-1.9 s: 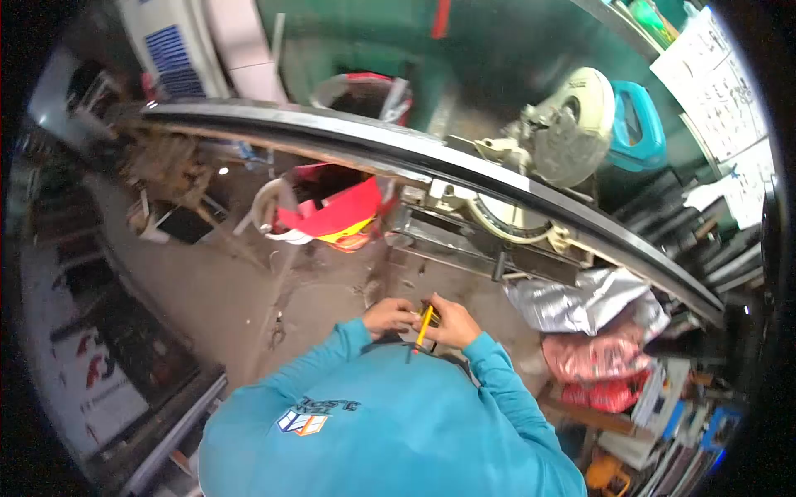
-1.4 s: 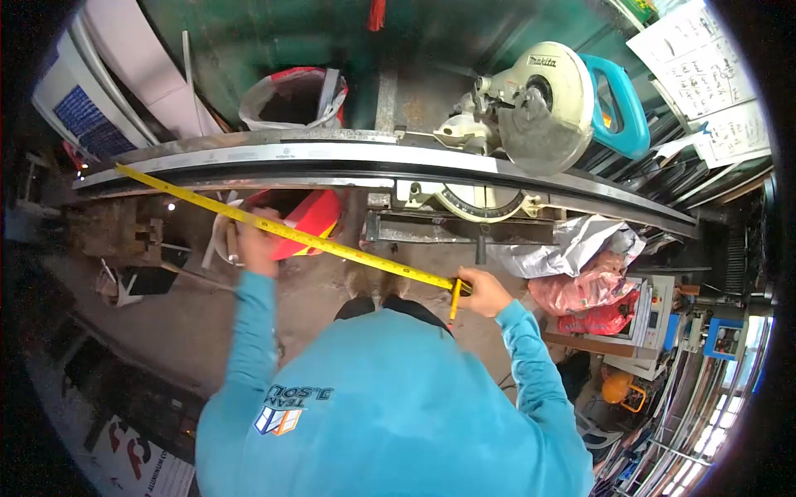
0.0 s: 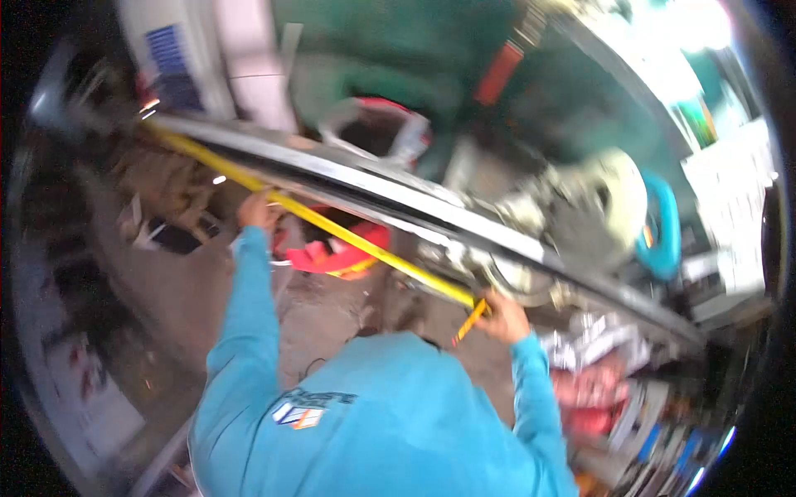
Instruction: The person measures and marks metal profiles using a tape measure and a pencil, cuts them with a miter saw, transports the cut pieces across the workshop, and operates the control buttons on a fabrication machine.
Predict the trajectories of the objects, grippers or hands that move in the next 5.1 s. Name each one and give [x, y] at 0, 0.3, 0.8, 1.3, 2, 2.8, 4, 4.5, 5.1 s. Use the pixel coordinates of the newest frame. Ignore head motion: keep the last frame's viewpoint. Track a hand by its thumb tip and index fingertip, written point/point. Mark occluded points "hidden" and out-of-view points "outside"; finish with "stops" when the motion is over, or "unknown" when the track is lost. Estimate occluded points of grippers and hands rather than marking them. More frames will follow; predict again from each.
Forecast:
yellow tape measure: [483, 306] [554, 305] [589, 279] [583, 275] [575, 308] [595, 340] [500, 282] [572, 284] [578, 273]
yellow pencil: [469, 323] [535, 322] [574, 291] [569, 290] [570, 321] [592, 337] [496, 304] [563, 308] [567, 287]
left hand: [265, 187]/[269, 188] [313, 185]/[315, 193] [389, 184]/[380, 197] [393, 185]/[384, 198] [273, 158]/[284, 157] [289, 162]/[299, 165] [307, 188]/[313, 201] [358, 194]/[331, 176] [420, 198]/[409, 183]
right hand: [475, 319]/[482, 296] [540, 318]/[545, 294] [581, 288]/[583, 270] [578, 285]/[582, 269] [578, 323]/[582, 303] [579, 342]/[582, 327] [497, 301]/[505, 283] [565, 296]/[571, 277] [572, 280]/[575, 268]

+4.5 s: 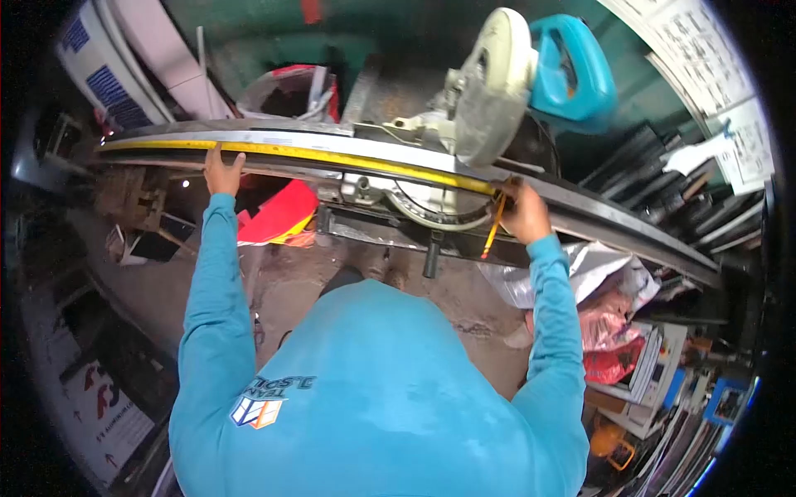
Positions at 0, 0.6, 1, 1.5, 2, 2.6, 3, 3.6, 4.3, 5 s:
yellow tape measure: [504, 196] [522, 187] [521, 187] [524, 186] [500, 248] [490, 285] [507, 296] [484, 252] [492, 250] [492, 250]
yellow pencil: [494, 227] [513, 206] [512, 207] [516, 211] [516, 261] [498, 299] [507, 319] [477, 271] [551, 216] [537, 215]
black metal profile with white film: [373, 154] [373, 154] [373, 154] [373, 154] [373, 154] [373, 154] [373, 154] [416, 163] [414, 153] [420, 153]
left hand: [241, 152]/[218, 144] [301, 139]/[290, 129] [300, 140]/[288, 130] [268, 138]/[250, 136] [162, 144]/[167, 139] [322, 178]/[333, 183] [420, 287]/[419, 287] [358, 160]/[343, 123] [361, 153]/[343, 134] [368, 154]/[357, 127]
right hand: [492, 211]/[496, 186] [516, 196]/[518, 181] [513, 196]/[516, 179] [516, 201]/[517, 181] [494, 264]/[492, 237] [479, 297]/[486, 272] [500, 304]/[520, 280] [478, 249]/[494, 235] [545, 196]/[566, 178] [536, 196]/[554, 177]

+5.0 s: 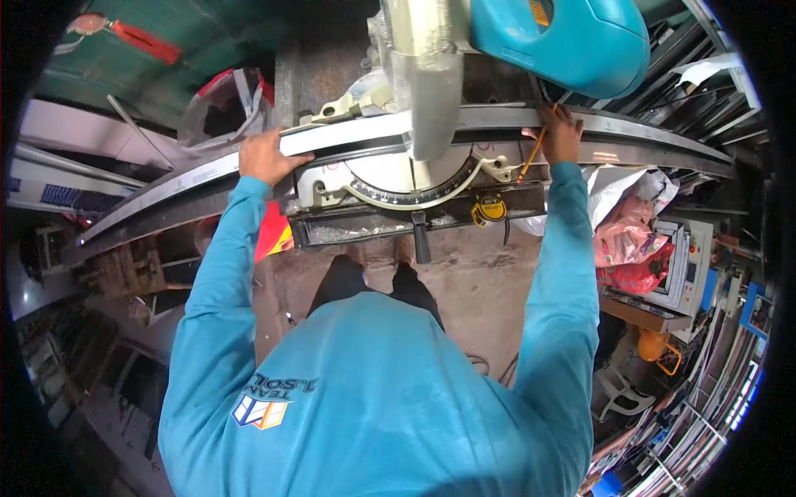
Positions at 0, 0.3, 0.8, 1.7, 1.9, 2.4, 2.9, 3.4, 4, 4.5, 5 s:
yellow pencil: [531, 155] [528, 154] [662, 141] [555, 132] [538, 165] [529, 185] [529, 189] [528, 191] [530, 186] [526, 186] [676, 134]
black metal profile with white film: [367, 133] [366, 133] [360, 145] [310, 157] [313, 157] [315, 156] [316, 155] [315, 155] stops
miter saw with teal handle: [448, 52] [448, 52] [448, 52] [439, 100] [431, 113] [429, 119] [431, 122] [430, 124] [431, 117] [429, 114] [435, 104]
right hand: [524, 133]/[540, 106] [525, 131]/[536, 107] [636, 64]/[630, 45] [494, 83]/[534, 68] [485, 109]/[516, 83] [481, 123]/[513, 93] [482, 126]/[511, 98] [481, 128]/[511, 100] [486, 121]/[515, 97] [485, 124]/[519, 98] [561, 45]/[505, 80]

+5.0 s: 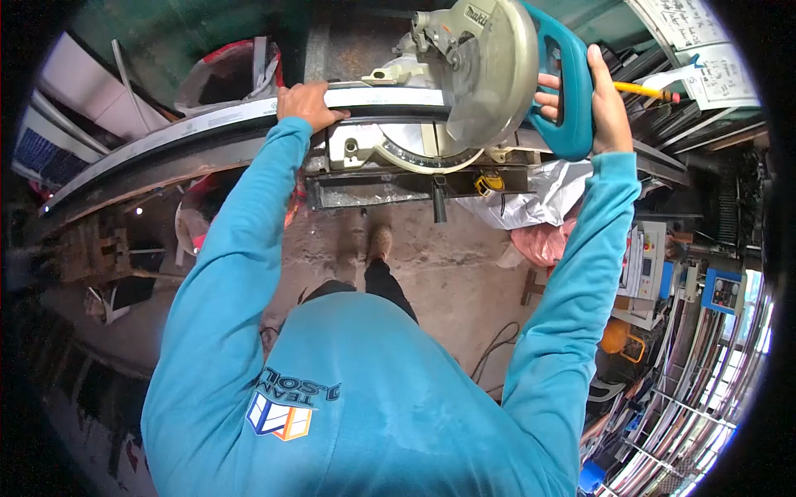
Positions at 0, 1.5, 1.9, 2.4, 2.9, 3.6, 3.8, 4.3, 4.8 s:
yellow pencil: [644, 91] [620, 127] [577, 179] [553, 191] [542, 186] [479, 146] [454, 145] [473, 158] [438, 352]
black metal profile with white film: [373, 102] [378, 103] [380, 102] [388, 103] [381, 101] [356, 102] [339, 98] [340, 102] [278, 113]
miter saw with teal handle: [502, 72] [495, 88] [488, 102] [492, 105] [492, 98] [517, 47] stops
left hand: [345, 115]/[325, 95] [346, 116]/[326, 92] [347, 115]/[328, 92] [351, 116]/[328, 94] [348, 116]/[326, 93] [347, 116]/[328, 91] [349, 115]/[333, 92] [352, 117]/[331, 94] [259, 128]/[243, 101]
right hand: [596, 48]/[554, 64] [587, 81]/[553, 100] [568, 125]/[533, 139] [555, 139]/[528, 149] [549, 143]/[524, 156] [495, 123]/[504, 123] [468, 128]/[493, 116] [481, 143]/[505, 128] [447, 341]/[457, 333]

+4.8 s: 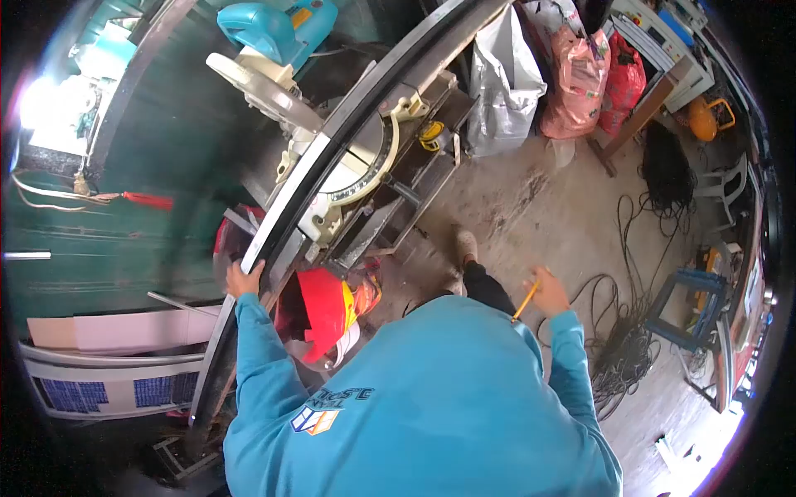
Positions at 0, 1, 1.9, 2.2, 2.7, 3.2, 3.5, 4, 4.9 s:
yellow pencil: [526, 299] [600, 294] [723, 351] [696, 311] [702, 318] [699, 373] [715, 375] [718, 362] [722, 342]
black metal profile with white film: [265, 246] [544, 294] [744, 285] hidden [744, 241] [720, 312] [721, 330] [716, 340] [726, 354]
left hand: [263, 264]/[241, 259] [418, 385]/[413, 364] [696, 298]/[695, 278] [756, 249]/[750, 237] [764, 233]/[763, 248] [709, 124]/[700, 111] [693, 166]/[675, 150] [680, 238]/[670, 225] [715, 290]/[711, 283]
right hand: [524, 283]/[531, 268] [614, 268]/[588, 252] [741, 326]/[735, 316] [702, 296]/[690, 296] [714, 302]/[703, 285] [709, 364]/[708, 352] [723, 368]/[725, 353] [722, 359]/[714, 359] [725, 342]/[721, 357]

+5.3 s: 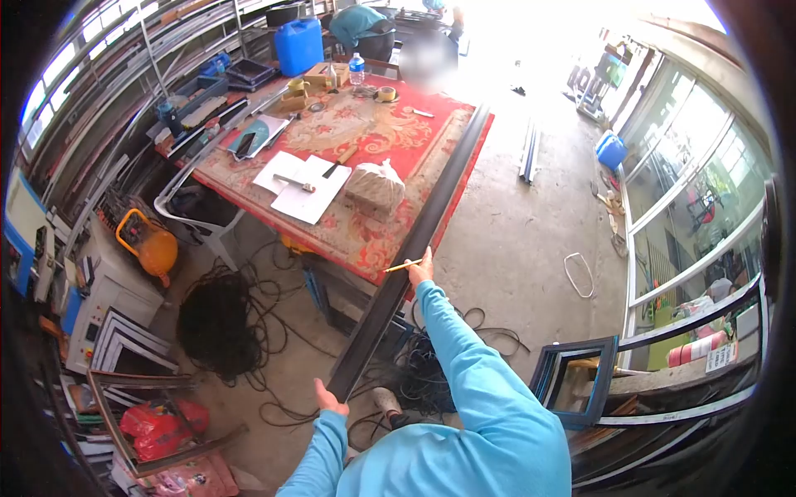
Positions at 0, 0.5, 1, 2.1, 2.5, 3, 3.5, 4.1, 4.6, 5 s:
yellow pencil: [402, 266] [416, 241] [403, 260] [384, 263] [374, 235] [373, 231] [362, 347] [355, 470] outside outside
black metal profile with white film: [418, 244] [417, 241] [414, 234] [409, 221] [398, 204] [393, 213] hidden hidden hidden hidden
dark metal profile: hidden hidden hidden [417, 225] [405, 208] [401, 217] [387, 231] [387, 231] [387, 231] hidden
left hand: [314, 378]/[330, 376] [335, 353]/[348, 347] [336, 335]/[349, 334] [334, 336]/[342, 342] [326, 300]/[332, 308] [336, 421]/[331, 421] [367, 495]/[361, 494] outside outside outside
right hand: [404, 260]/[428, 245] [415, 237]/[436, 227] [403, 253]/[421, 246] [389, 255]/[408, 245] [382, 230]/[399, 227] [381, 227]/[398, 226] [411, 442]/[411, 437] outside outside outside

